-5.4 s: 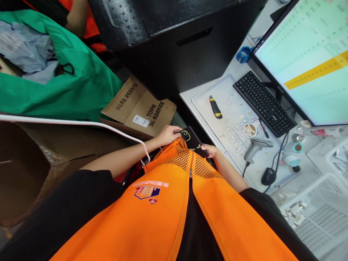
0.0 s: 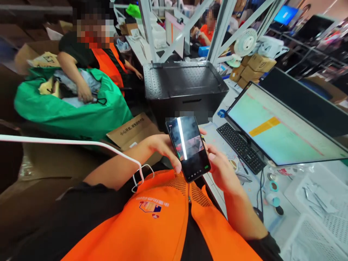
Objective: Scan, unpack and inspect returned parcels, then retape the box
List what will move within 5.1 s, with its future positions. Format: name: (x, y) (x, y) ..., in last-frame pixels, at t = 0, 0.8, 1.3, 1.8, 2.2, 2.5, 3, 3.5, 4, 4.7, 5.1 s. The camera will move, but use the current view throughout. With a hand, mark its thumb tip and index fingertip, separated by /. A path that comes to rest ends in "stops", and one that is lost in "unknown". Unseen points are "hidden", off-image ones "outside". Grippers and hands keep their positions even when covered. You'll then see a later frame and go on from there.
black smartphone with green-eyed case: (188, 148) (172, 144) (163, 144) (152, 154) (144, 156) (137, 157) (130, 157) (130, 158) (130, 159) (129, 161) (129, 161)
brown TOPN cardboard box: (135, 135) (135, 135) (137, 138) (134, 143) (133, 147) (136, 147) stops
left hand: (178, 175)/(208, 142) (160, 153)/(167, 150) (136, 149)/(129, 149) unknown
right hand: (206, 152)/(196, 146) (174, 155)/(171, 144) (165, 151)/(164, 143) (153, 157)/(154, 151) (141, 161)/(146, 154) (138, 162)/(138, 154) (134, 160)/(131, 154) (135, 161)/(131, 156) (134, 162)/(131, 157) (133, 164)/(130, 160) (133, 164)/(130, 160)

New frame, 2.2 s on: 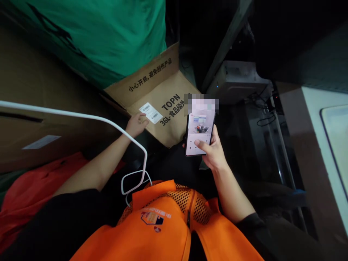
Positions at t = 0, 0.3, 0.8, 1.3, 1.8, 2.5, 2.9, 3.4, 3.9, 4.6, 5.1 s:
black smartphone with green-eyed case: (200, 128) (177, 122) (155, 115) (153, 117) (153, 117) (150, 121) (150, 121) (149, 121) (151, 113) (261, 172) (323, 244)
left hand: (147, 121)/(146, 116) (156, 126)/(159, 126) (153, 121)/(153, 121) (153, 122)/(151, 124) (152, 123)/(150, 124) (149, 126)/(148, 126) (149, 126)/(148, 127) (149, 126)/(148, 127) (148, 119)/(149, 119) (233, 183)/(237, 162) outside/(283, 219)
right hand: (195, 141)/(201, 125) (181, 137)/(178, 115) (163, 125)/(157, 110) (162, 126)/(155, 114) (161, 127)/(154, 114) (157, 129)/(151, 119) (157, 130)/(151, 119) (157, 130)/(150, 119) (158, 126)/(153, 111) (266, 252)/(251, 149) outside/(302, 213)

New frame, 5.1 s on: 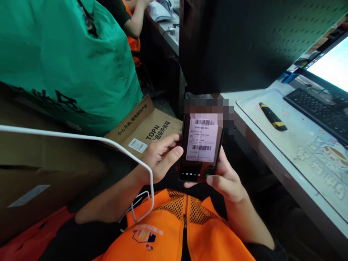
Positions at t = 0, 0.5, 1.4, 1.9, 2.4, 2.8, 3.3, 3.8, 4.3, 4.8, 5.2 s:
black smartphone with green-eyed case: (202, 141) (205, 145) (209, 147) (228, 151) (239, 158) (228, 163) (211, 155) (199, 153) (187, 135) (188, 137) (190, 139)
left hand: (183, 148)/(191, 142) (187, 152)/(190, 150) (182, 145)/(184, 130) unknown
right hand: (206, 178)/(202, 138) (211, 186)/(206, 142) (214, 184)/(210, 143) (233, 174)/(232, 146) (241, 170)/(243, 153) (227, 167)/(231, 158) (217, 162)/(218, 147) (205, 171)/(201, 144) (189, 154)/(193, 133) (184, 154)/(192, 137) (186, 155)/(194, 139)

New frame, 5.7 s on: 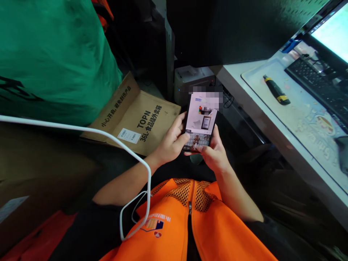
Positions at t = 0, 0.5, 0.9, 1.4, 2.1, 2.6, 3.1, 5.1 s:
black smartphone with green-eyed case: (201, 122) (201, 122) (201, 123) (201, 123) (201, 123) (201, 124) (201, 125) (310, 129)
right hand: (195, 147)/(203, 123) (200, 146)/(204, 122) (200, 148)/(204, 121) (199, 149)/(203, 122) (204, 141)/(204, 123) (206, 134)/(203, 124) (208, 131)/(204, 124) outside

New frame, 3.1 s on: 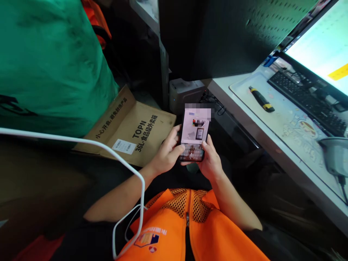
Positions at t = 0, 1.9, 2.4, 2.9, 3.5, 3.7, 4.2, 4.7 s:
black smartphone with green-eyed case: (195, 134) (294, 133) stops
right hand: (200, 140)/(197, 133) outside outside outside outside outside unknown

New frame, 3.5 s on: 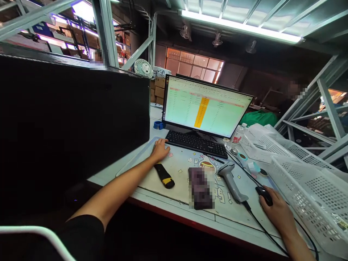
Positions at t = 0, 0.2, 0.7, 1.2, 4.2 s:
left hand: (168, 146)/(168, 141) (174, 139)/(173, 134) (181, 145)/(178, 136) (182, 148)/(178, 138) (182, 149)/(179, 139)

